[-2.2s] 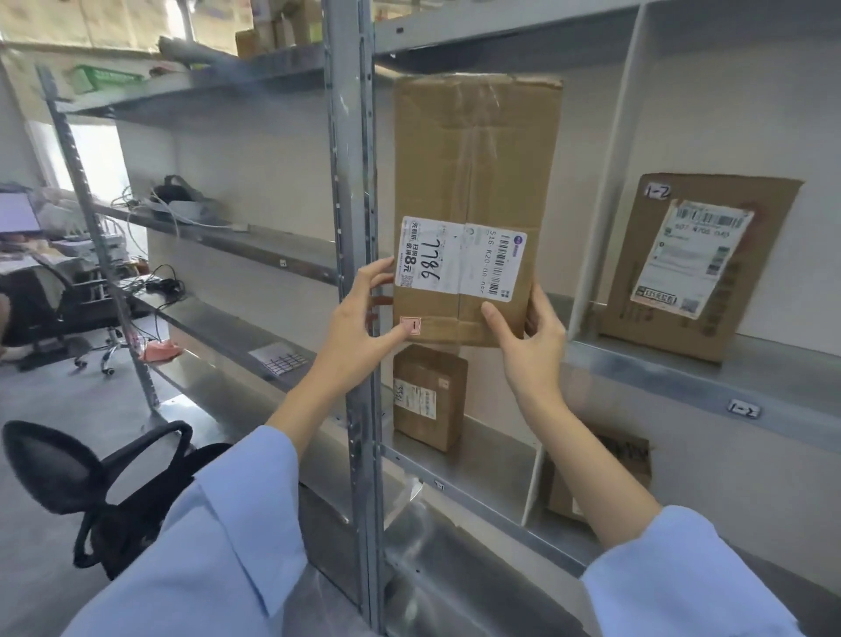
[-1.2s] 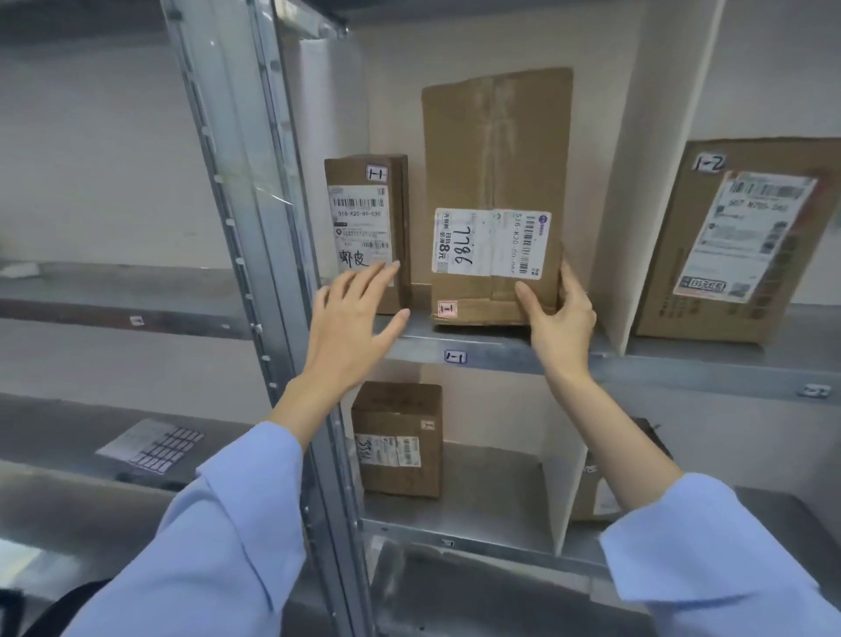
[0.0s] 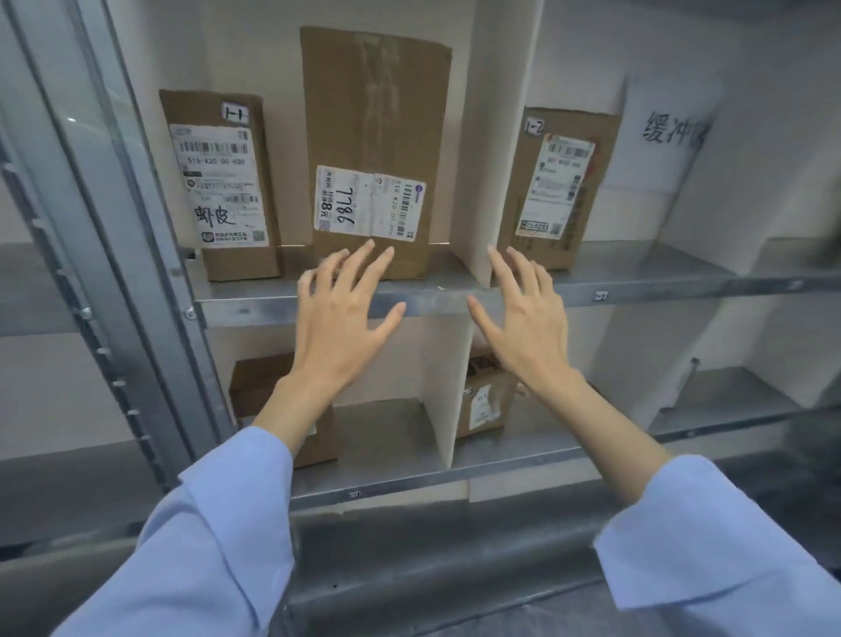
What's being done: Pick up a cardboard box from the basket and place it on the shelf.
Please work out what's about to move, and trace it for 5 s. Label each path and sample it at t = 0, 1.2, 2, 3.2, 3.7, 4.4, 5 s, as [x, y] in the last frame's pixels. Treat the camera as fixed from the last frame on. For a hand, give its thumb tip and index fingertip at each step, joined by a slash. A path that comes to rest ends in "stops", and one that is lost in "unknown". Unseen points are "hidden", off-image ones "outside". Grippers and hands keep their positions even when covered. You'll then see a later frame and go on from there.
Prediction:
left hand: [398, 301]/[385, 249] outside outside outside outside outside outside
right hand: [473, 294]/[496, 245] outside outside outside outside outside outside

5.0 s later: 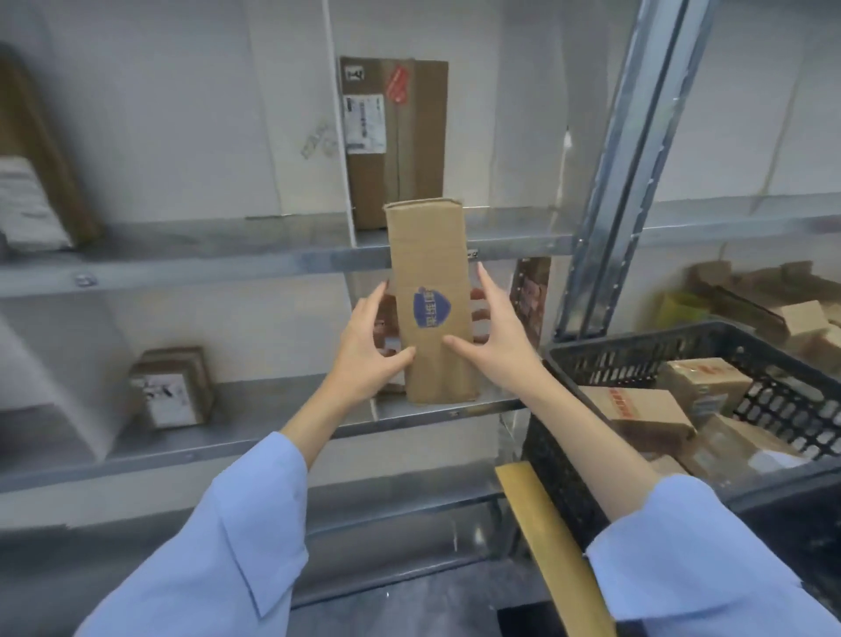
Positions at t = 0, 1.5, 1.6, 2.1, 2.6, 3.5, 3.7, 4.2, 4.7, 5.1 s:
narrow cardboard box with blue logo, marked 2-1: [432, 299] [75, 411] [66, 419] [66, 407] [72, 380] outside outside outside outside outside
left hand: [414, 347]/[386, 281] [84, 459]/[71, 382] [77, 458]/[68, 379] [70, 477]/[48, 388] [102, 481]/[66, 404] outside outside outside outside outside
right hand: [441, 333]/[480, 262] [93, 467]/[171, 368] [92, 468]/[168, 373] [130, 483]/[168, 363] [126, 493]/[185, 369] outside outside outside outside outside

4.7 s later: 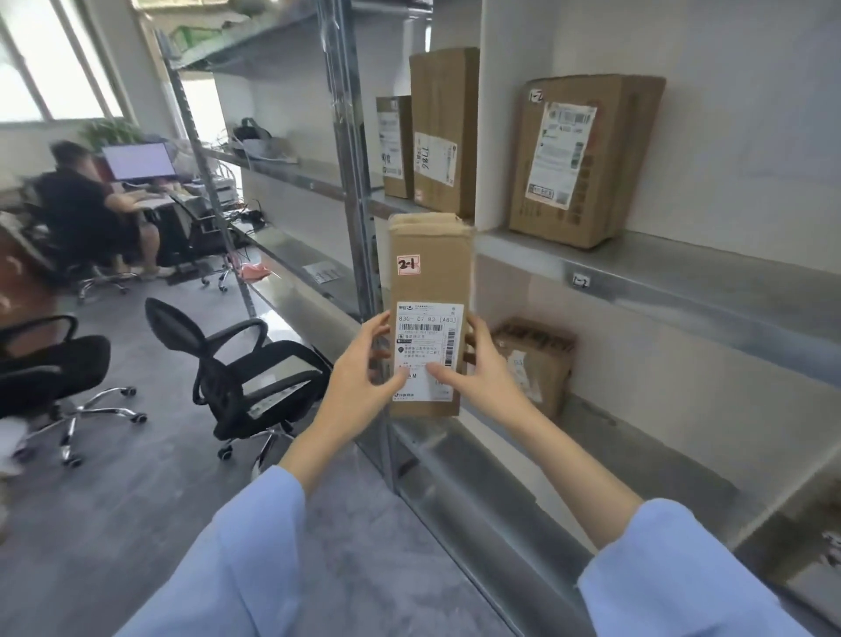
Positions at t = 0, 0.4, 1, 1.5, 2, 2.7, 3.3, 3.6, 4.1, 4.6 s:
narrow cardboard box with blue logo, marked 2-1: [428, 315] [364, 294] [406, 297] [450, 300] [447, 298] [399, 282] hidden hidden hidden hidden
left hand: [411, 366]/[396, 308] [354, 335]/[343, 292] [367, 324]/[376, 295] [392, 315]/[400, 291] [392, 319]/[402, 296] [387, 333]/[406, 308] [630, 595]/[709, 552] unknown
right hand: [426, 365]/[454, 310] [368, 337]/[394, 299] [410, 343]/[438, 317] [445, 336]/[474, 331] [445, 341]/[479, 337] [424, 354]/[459, 344] outside unknown

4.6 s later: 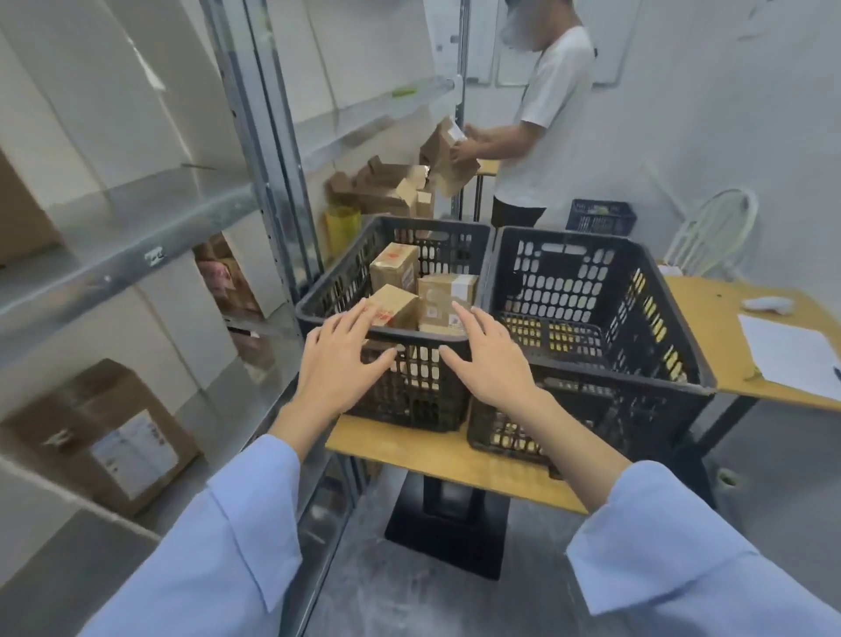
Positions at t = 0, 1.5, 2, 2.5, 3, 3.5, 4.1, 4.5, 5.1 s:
cardboard box with red-printed tape, marked 2-2: [392, 307] [379, 312] [378, 315] [384, 292] [369, 252] [361, 228] [329, 297] [196, 413] hidden
left hand: [392, 345]/[376, 299] [370, 325]/[371, 298] [367, 333]/[370, 300] [368, 316]/[367, 278] [366, 277]/[348, 242] [360, 268]/[323, 221] [349, 339]/[270, 315] [246, 476]/[75, 479] unknown
right hand: [442, 341]/[456, 299] [381, 319]/[398, 292] [380, 325]/[406, 295] [383, 309]/[412, 268] [372, 267]/[389, 224] [367, 256]/[383, 198] [335, 342]/[323, 266] [259, 471]/[217, 373] outside

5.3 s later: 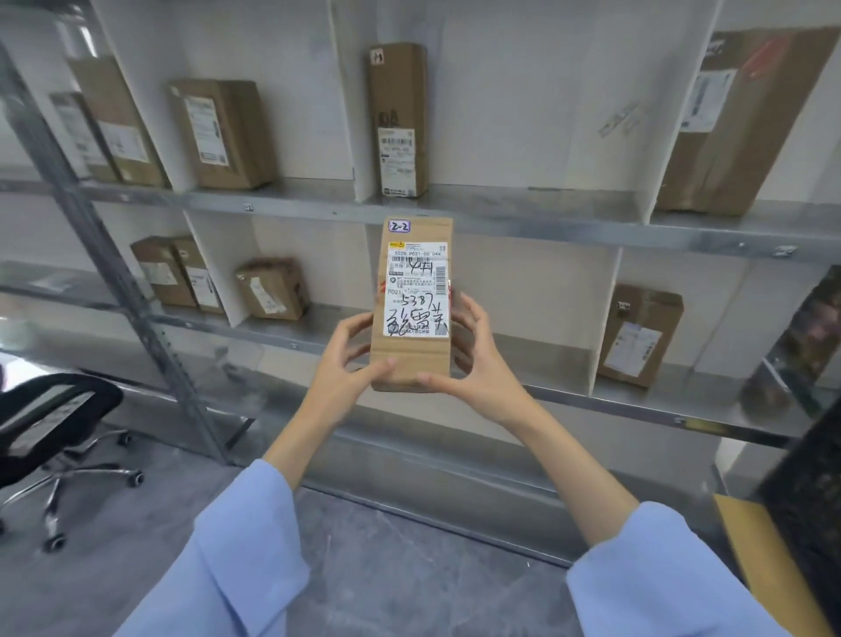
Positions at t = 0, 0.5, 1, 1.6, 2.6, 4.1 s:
cardboard box with red-printed tape, marked 2-2: [414, 302] [280, 314] [163, 316] [199, 291] [321, 275] [307, 272]
left hand: [397, 361]/[379, 315] [284, 374]/[244, 311] [172, 365]/[128, 315] [196, 330]/[177, 298] [265, 302]/[263, 281] [427, 349]/[451, 320]
right hand: [418, 381]/[458, 303] [297, 366]/[335, 294] [186, 358]/[224, 293] [210, 328]/[239, 292] [335, 312]/[357, 293] [462, 369]/[505, 361]

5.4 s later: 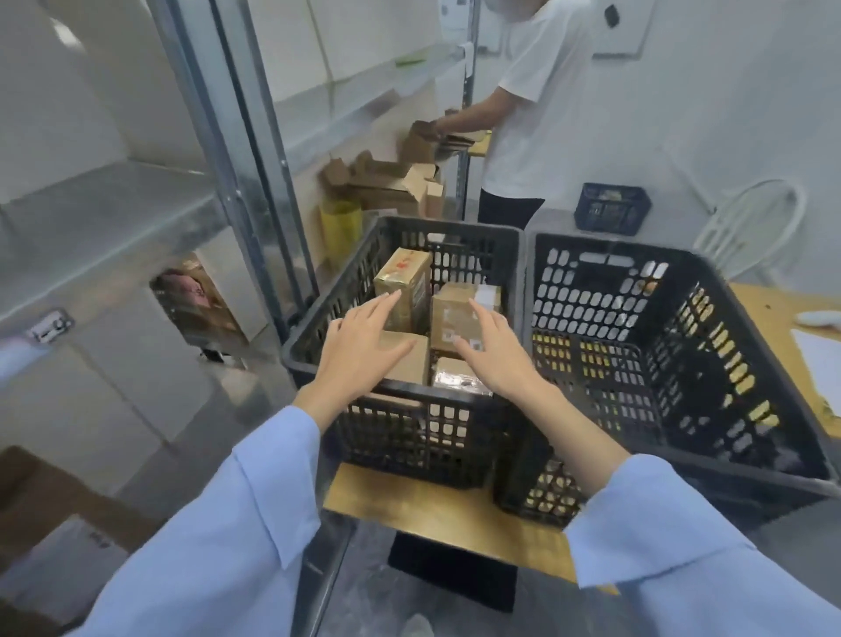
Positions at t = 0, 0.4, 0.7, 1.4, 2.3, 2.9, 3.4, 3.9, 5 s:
cardboard box with white stripe: [463, 315] [463, 315] [463, 315] [460, 304] [455, 278] [444, 245] [422, 233] [327, 375] hidden
left hand: [413, 332]/[396, 286] [424, 308]/[414, 272] [434, 300]/[426, 269] [445, 312]/[438, 287] [439, 292]/[431, 267] [420, 265]/[405, 245] [411, 293]/[361, 234] [314, 449]/[213, 400] unknown
right hand: [451, 333]/[470, 297] [451, 305]/[477, 276] [463, 305]/[491, 274] [458, 312]/[488, 291] [451, 293]/[481, 270] [448, 261]/[488, 234] [451, 278]/[481, 214] [376, 394]/[376, 297] unknown

